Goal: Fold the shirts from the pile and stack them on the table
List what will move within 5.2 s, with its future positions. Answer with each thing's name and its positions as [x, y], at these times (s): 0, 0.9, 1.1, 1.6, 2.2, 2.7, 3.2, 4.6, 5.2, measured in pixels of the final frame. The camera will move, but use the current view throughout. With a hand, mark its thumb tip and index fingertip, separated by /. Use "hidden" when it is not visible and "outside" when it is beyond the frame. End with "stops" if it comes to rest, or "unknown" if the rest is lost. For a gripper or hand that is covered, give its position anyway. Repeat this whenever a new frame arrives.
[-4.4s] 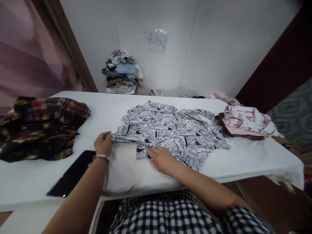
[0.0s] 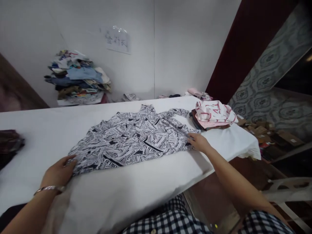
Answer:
right hand: [190, 139]/[189, 137] [172, 130]/[172, 128] [171, 132]/[172, 130] [171, 133]/[172, 131] [155, 116]/[154, 118] unknown

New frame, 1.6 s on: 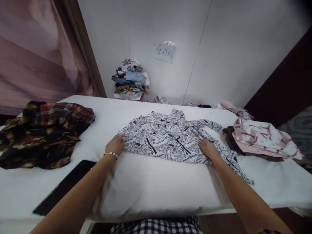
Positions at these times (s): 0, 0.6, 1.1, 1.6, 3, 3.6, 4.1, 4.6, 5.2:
left hand: [123, 139]/[125, 135] [144, 148]/[143, 141] [144, 150]/[144, 141] [140, 143]/[140, 138] [144, 141]/[144, 134] [144, 141]/[143, 135] [143, 142]/[143, 135] [145, 141]/[144, 134] [168, 144]/[164, 141]
right hand: [200, 143]/[200, 141] [186, 122]/[184, 123] unknown

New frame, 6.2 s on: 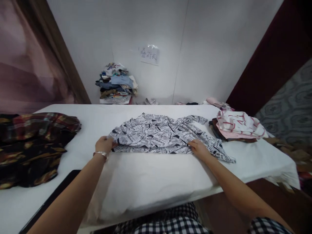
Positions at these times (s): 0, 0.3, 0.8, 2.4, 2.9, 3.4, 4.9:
left hand: [110, 142]/[113, 142] [120, 139]/[119, 135] [185, 145]/[186, 146] unknown
right hand: [193, 146]/[187, 144] [193, 153]/[188, 149] [229, 152]/[228, 149] [214, 136]/[214, 136] [214, 134]/[212, 136] [219, 146]/[219, 138] [214, 143]/[214, 144]

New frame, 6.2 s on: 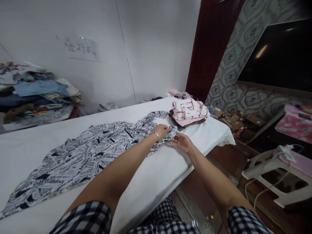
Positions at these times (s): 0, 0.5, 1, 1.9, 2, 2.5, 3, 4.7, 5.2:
black-and-white newspaper-print shirt: [102, 148] [103, 148] [103, 149] [102, 149] [103, 148] [115, 147] [115, 149] [124, 154] [118, 152]
left hand: [170, 130]/[169, 132] [166, 136]/[161, 137] [168, 146]/[170, 146] [161, 123]/[161, 123] [155, 127]/[155, 127] [104, 161]/[103, 154] [86, 165]/[83, 158] [93, 126]/[88, 123] [81, 136]/[77, 137]
right hand: [175, 133]/[174, 133] [178, 134]/[179, 132] [176, 133]/[178, 130] [181, 136]/[180, 132] [178, 138]/[176, 134] [178, 141]/[176, 138] [141, 155]/[139, 144] [144, 159]/[140, 148] unknown

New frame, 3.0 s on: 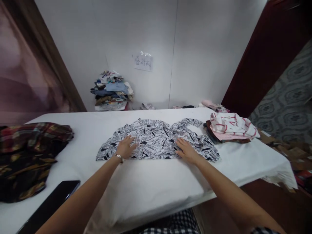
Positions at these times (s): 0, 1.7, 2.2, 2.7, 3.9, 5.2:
black-and-white newspaper-print shirt: [155, 140] [157, 147] [154, 144] [153, 140] [154, 150] [155, 154]
left hand: [137, 144]/[135, 139] [142, 118]/[139, 115] [135, 123]/[131, 123] [128, 159]/[130, 154] [115, 176]/[120, 179] [138, 156]/[140, 149]

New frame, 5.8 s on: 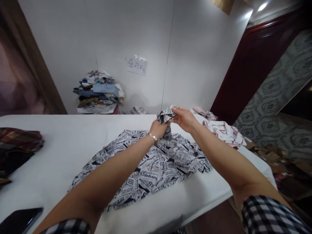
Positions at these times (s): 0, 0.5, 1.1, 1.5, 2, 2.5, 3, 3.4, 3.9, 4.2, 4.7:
black-and-white newspaper-print shirt: [149, 164] [151, 165] [154, 163] [145, 165] [146, 171] [147, 170] [140, 172] [142, 170] [146, 172] stops
left hand: [170, 122]/[168, 119] [167, 128]/[168, 125] [134, 133]/[136, 132] [125, 136]/[127, 136] [120, 166]/[124, 169] [132, 163]/[132, 163] [140, 135]/[148, 135] [134, 145]/[140, 148] [165, 132]/[166, 136] [138, 161]/[140, 155] [127, 163]/[129, 166]

